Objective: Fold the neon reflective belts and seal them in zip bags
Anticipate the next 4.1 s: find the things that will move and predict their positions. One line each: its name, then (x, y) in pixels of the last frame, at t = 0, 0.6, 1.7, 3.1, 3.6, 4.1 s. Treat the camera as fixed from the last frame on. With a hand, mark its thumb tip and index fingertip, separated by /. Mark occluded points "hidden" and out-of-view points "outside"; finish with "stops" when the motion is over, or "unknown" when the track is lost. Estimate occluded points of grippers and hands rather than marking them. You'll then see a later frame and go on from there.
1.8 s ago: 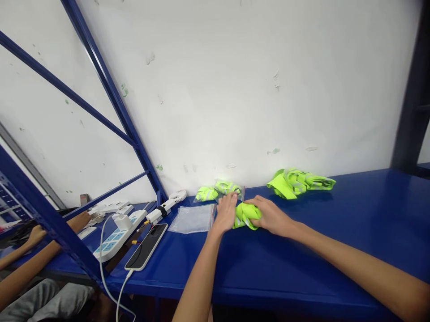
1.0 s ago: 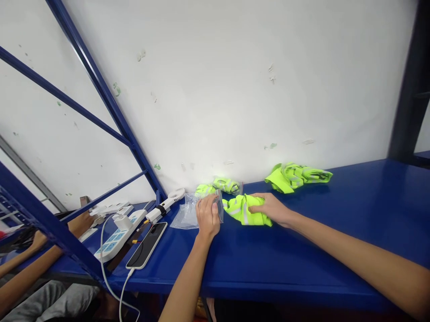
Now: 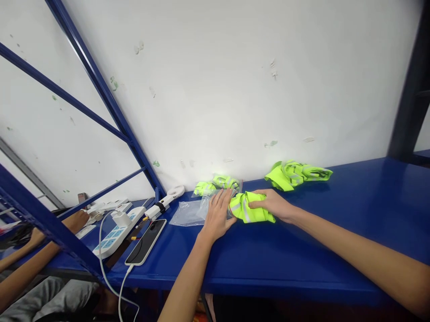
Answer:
neon yellow reflective belt: (251, 207) (245, 200) (255, 210) (252, 202) (243, 196) (243, 201)
right hand: (248, 206)/(245, 199) (253, 205)/(245, 188) (250, 205)/(249, 204) (253, 192)/(247, 190) (255, 194)/(248, 185) (251, 203)/(249, 190)

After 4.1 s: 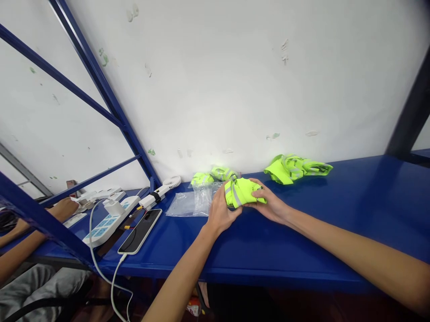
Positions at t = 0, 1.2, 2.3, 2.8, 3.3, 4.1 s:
neon yellow reflective belt: (243, 192) (244, 181) (239, 196) (242, 197) (239, 196) (246, 196)
clear plastic zip bag: (208, 196) (218, 177) (225, 180) (233, 183) (232, 182) (233, 187)
left hand: (239, 206)/(230, 182) (220, 187)/(217, 177) (227, 192)/(230, 194) (231, 197)/(235, 200) (234, 199)/(236, 198) (231, 200)/(240, 197)
right hand: (252, 194)/(250, 182) (250, 191)/(250, 171) (247, 207)/(235, 189) (250, 206)/(236, 193) (247, 202)/(237, 182) (249, 199)/(238, 186)

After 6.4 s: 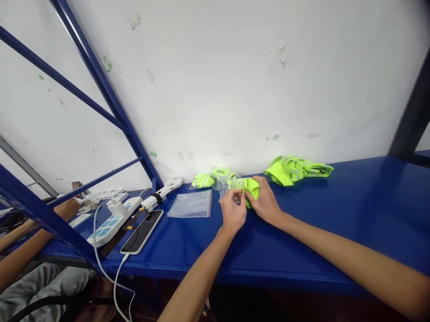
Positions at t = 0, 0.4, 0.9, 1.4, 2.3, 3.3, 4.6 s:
neon yellow reflective belt: (246, 190) (242, 194) (242, 196) (246, 193) (244, 192) (251, 194) (246, 200)
clear plastic zip bag: (230, 186) (235, 184) (236, 186) (241, 185) (240, 185) (248, 185) (247, 185)
left hand: (244, 194)/(244, 191) (238, 196)/(237, 194) (236, 200)/(235, 203) (243, 199)/(242, 203) (247, 201)/(242, 202) (245, 199)/(244, 193) (244, 194)/(243, 187)
right hand: (248, 190)/(249, 179) (248, 202)/(241, 185) (249, 205)/(239, 191) (258, 198)/(247, 191) (248, 195)/(245, 190) (258, 185)/(255, 180) (245, 196)/(250, 193)

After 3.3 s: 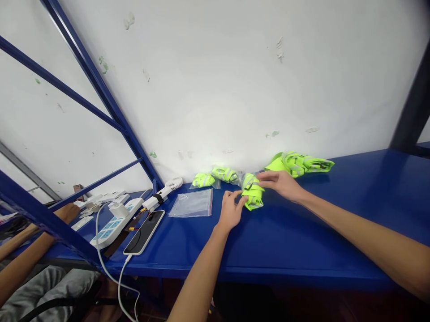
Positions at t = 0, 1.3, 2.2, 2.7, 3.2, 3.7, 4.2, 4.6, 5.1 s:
neon yellow reflective belt: (252, 192) (247, 198) (244, 196) (245, 195) (238, 195) (240, 194) (239, 191) (239, 192) (242, 193)
clear plastic zip bag: (249, 183) (247, 184) (243, 186) (245, 188) (237, 193) (241, 194) (239, 192) (240, 194) (242, 191)
left hand: (245, 197)/(245, 191) (244, 193)/(244, 186) (240, 195)/(240, 189) (250, 203)/(245, 187) (229, 200)/(233, 192) (244, 204)/(237, 189) (231, 197)/(233, 194) (228, 198)/(232, 193) (221, 196)/(221, 187)
right hand: (258, 183)/(256, 178) (245, 195)/(250, 191) (252, 192)/(246, 191) (253, 192)/(253, 195) (247, 202)/(250, 207) (255, 195)/(258, 201) (253, 194)/(255, 203) (254, 202)/(246, 183) (254, 190)/(243, 184)

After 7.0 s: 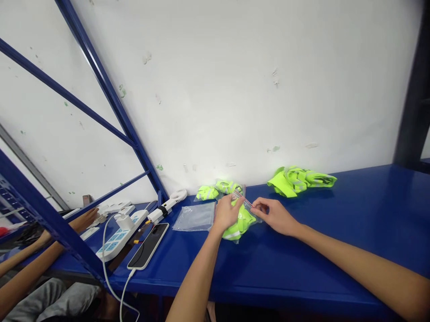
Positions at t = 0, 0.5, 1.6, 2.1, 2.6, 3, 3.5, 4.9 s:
neon yellow reflective belt: (239, 223) (235, 232) stops
clear plastic zip bag: (241, 220) (238, 229) (239, 228) (238, 228) (239, 228) (239, 228) stops
left hand: (242, 198)/(239, 206) (243, 207)/(245, 213) (239, 200)/(240, 204) (239, 201)/(241, 204) (240, 202)/(241, 203) (240, 201)/(240, 204) (240, 201)/(240, 204) (245, 204)/(246, 206)
right hand: (250, 210)/(252, 212) (246, 217)/(247, 220) (246, 215)/(249, 221) (244, 216)/(248, 220) (245, 217)/(248, 220) (245, 215)/(248, 220) (246, 215)/(247, 220) (246, 207)/(246, 213)

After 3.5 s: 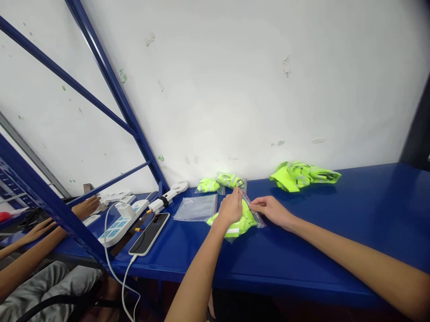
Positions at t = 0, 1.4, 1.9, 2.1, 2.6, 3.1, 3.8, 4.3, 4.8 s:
neon yellow reflective belt: (239, 220) (240, 222) (240, 223) (238, 220) (235, 218) stops
clear plastic zip bag: (241, 218) (243, 221) (243, 221) (240, 217) (237, 215) stops
left hand: (242, 192)/(242, 196) (248, 195)/(248, 198) (248, 195)/(247, 198) (242, 192)/(242, 195) (233, 189)/(235, 194) (225, 188)/(227, 194) (225, 188)/(228, 193) (227, 189)/(229, 194) (228, 189)/(231, 194)

